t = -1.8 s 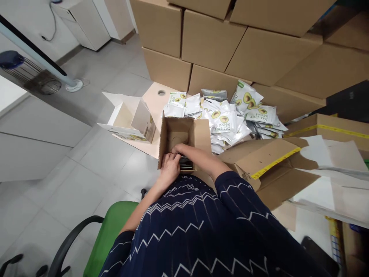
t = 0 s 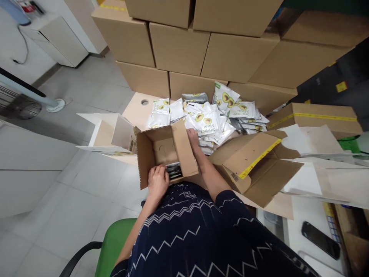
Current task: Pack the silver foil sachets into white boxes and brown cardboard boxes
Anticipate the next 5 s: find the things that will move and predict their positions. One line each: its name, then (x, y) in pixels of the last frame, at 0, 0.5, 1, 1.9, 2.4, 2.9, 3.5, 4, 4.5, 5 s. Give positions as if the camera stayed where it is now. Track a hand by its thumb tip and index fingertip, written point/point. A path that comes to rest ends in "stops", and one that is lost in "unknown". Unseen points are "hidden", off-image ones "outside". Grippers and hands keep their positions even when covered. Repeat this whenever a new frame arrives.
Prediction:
silver foil sachet: hidden hidden hidden (155, 152) (166, 162) (171, 162) stops
silver foil sachet: hidden hidden hidden (205, 122) (205, 122) (205, 122) (205, 122) (203, 126) (202, 127) (194, 104)

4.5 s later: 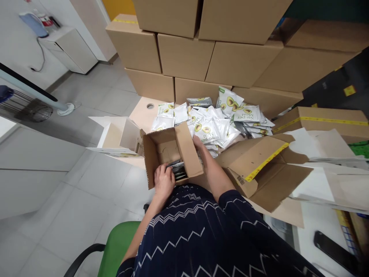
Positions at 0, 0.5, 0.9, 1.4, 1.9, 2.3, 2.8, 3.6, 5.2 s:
silver foil sachet: (206, 129) (200, 107) (162, 153) (173, 163) (171, 164) (173, 160) (173, 160) (173, 160) hidden
silver foil sachet: hidden hidden hidden hidden hidden (200, 133) (199, 131) (173, 123) (169, 157)
right hand: (187, 136)/(189, 139) (207, 114)/(204, 109) (170, 152)/(165, 154) (171, 162)/(169, 164) (168, 160)/(168, 161) (196, 135)/(201, 134) (200, 130)/(199, 128) (180, 134)/(178, 128) (174, 156)/(169, 158)

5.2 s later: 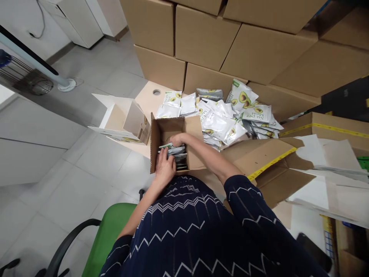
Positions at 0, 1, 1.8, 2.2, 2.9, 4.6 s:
silver foil sachet: (218, 123) (218, 123) (219, 119) (198, 96) (171, 139) hidden
left hand: (173, 161)/(174, 160) (173, 161)/(174, 160) (173, 162)/(174, 161) (173, 162)/(174, 161) (173, 162)/(174, 161) (178, 157)/(176, 147)
right hand: (176, 147)/(171, 148) (173, 122)/(172, 123) (209, 113)/(211, 112) (215, 91)/(206, 93) (171, 135)/(169, 136) unknown

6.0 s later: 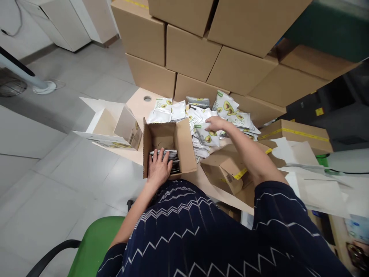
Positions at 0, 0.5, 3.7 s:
silver foil sachet: (207, 135) (199, 141) (168, 147)
left hand: (171, 161)/(168, 152) (171, 161)/(169, 152) (169, 154)/(163, 146)
right hand: (206, 130)/(204, 124) (190, 134)/(190, 130) (193, 126)/(195, 125)

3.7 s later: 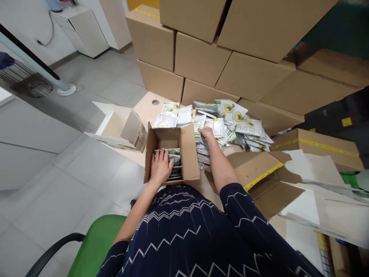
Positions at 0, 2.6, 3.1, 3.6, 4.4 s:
silver foil sachet: (199, 125) (170, 150) stops
silver foil sachet: hidden (205, 131) (205, 131) (206, 125) (208, 118)
right hand: (199, 131)/(201, 131) (172, 152)/(170, 151) (170, 139)/(169, 139) unknown

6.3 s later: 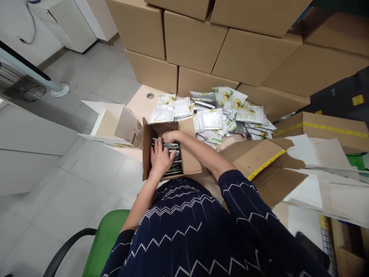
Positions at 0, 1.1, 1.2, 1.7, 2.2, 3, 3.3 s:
silver foil sachet: (203, 121) (201, 118) (204, 111) (165, 118) (163, 138) (167, 140) (167, 140)
right hand: (166, 143)/(166, 143) (207, 116)/(205, 113) (214, 105)/(211, 100) (179, 118)/(172, 119) (165, 134)/(160, 135) (167, 141)/(163, 140) (167, 141)/(164, 141)

